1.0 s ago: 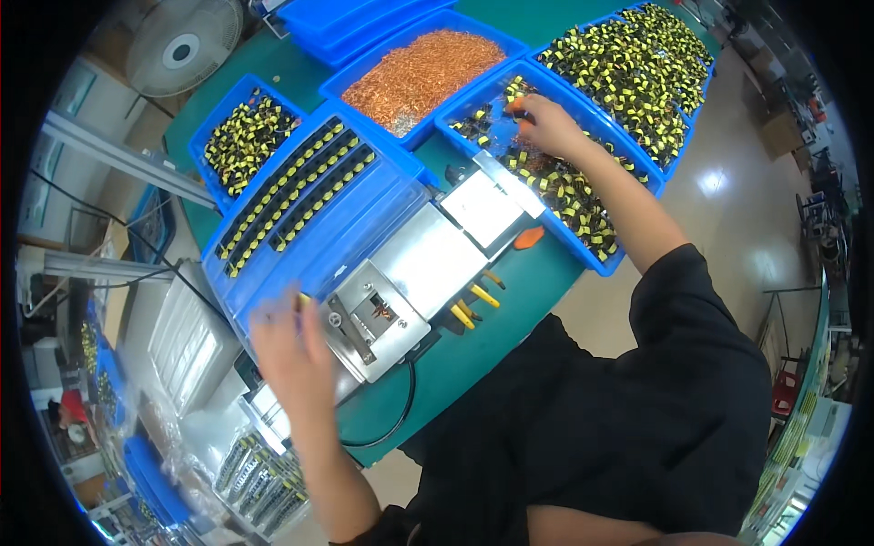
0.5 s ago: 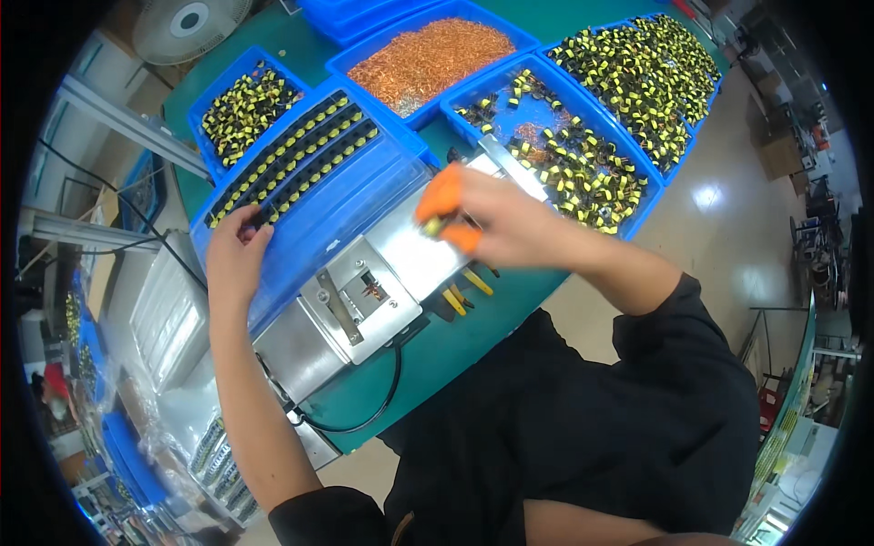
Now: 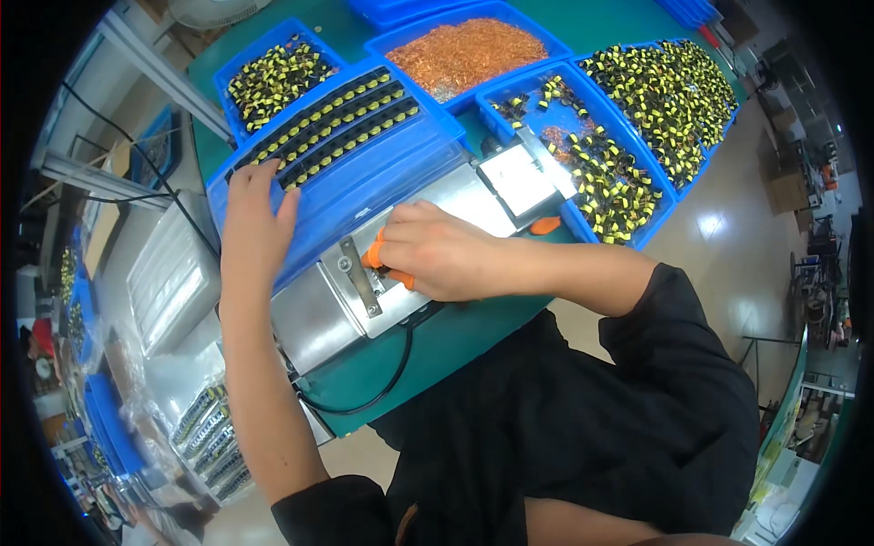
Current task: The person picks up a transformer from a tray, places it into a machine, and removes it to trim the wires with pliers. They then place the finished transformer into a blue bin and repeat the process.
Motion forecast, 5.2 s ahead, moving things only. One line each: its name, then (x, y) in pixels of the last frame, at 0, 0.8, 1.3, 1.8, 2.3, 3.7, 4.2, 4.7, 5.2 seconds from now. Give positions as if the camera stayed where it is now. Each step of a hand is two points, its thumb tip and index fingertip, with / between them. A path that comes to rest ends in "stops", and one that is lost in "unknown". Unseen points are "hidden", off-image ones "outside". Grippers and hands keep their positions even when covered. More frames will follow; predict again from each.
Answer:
small black and yellow transformer: (384, 270) (384, 267) (382, 267) (366, 259) (265, 196) (284, 189) stops
small black and yellow transformer: hidden hidden (546, 105) (562, 110) (528, 149) hidden (383, 268) (378, 271) (266, 208)
left hand: (294, 191)/(282, 169) (385, 303)/(377, 273) (375, 300)/(367, 273) (366, 267)/(355, 248) (269, 201)/(260, 181) (351, 279)/(344, 256) (377, 308)/(371, 275) (385, 291)/(367, 264) (279, 217)/(266, 198)
right hand: (401, 270)/(388, 262) (437, 244)/(418, 227) (547, 111)/(540, 97) (558, 120)/(560, 104) (526, 167)/(519, 131) (391, 274)/(387, 268) (535, 78)/(529, 68) (557, 110)/(549, 100) (539, 143)/(530, 118)

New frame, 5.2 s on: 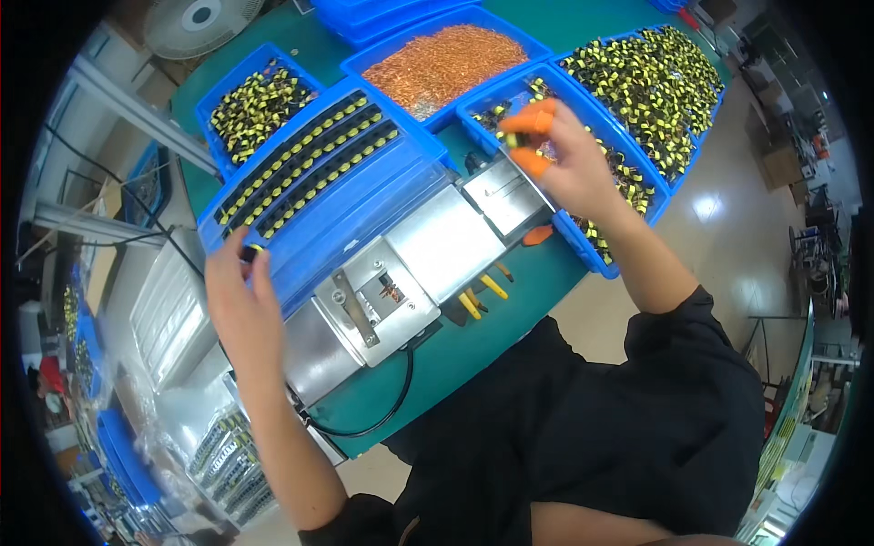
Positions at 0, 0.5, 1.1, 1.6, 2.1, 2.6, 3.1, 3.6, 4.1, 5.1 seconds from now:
small black and yellow transformer: (253, 253) (252, 231) (256, 237) (260, 243) stops
small black and yellow transformer: (512, 139) (398, 282) (390, 287) (380, 294) (370, 301) (363, 308) (247, 252) (247, 239) (249, 251) hidden
small black and yellow transformer: hidden hidden hidden hidden hidden (530, 111) (502, 150) (442, 220) (386, 290) (370, 300)
left hand: (267, 258)/(253, 240) (259, 239)/(250, 219) (267, 231)/(261, 209) (301, 262)/(287, 236) (380, 327)/(366, 298) (380, 307)/(359, 287) (254, 257)/(242, 239) (251, 247)/(245, 228) (248, 268)/(235, 247) (374, 331)/(366, 301)
right hand: (519, 157)/(507, 132) (420, 290)/(400, 273) (409, 290)/(395, 281) (394, 300)/(378, 292) (501, 96)/(495, 86) (530, 118)/(528, 103) (504, 165)/(491, 144) (389, 276)/(406, 259) (399, 300)/(395, 278) (493, 102)/(492, 95)

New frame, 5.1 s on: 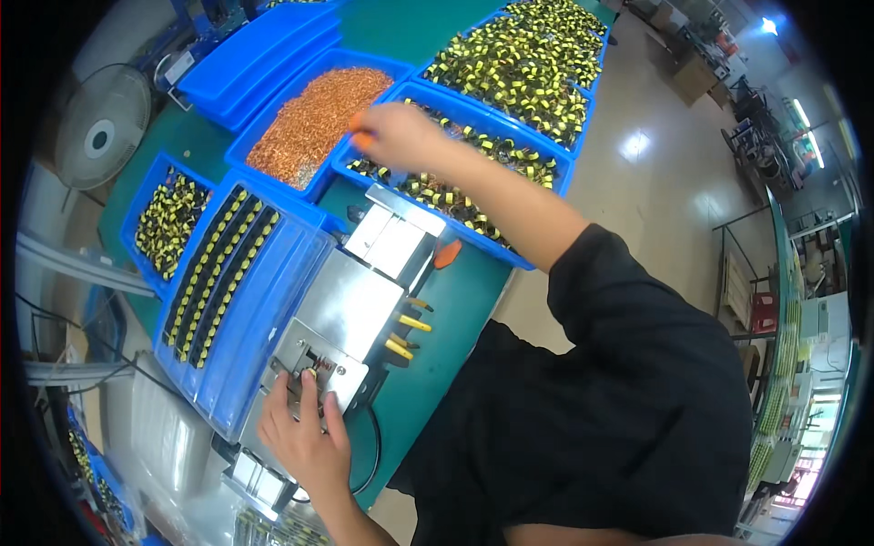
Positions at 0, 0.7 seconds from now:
right hand: (358, 147)/(357, 138) (404, 151)/(406, 134)

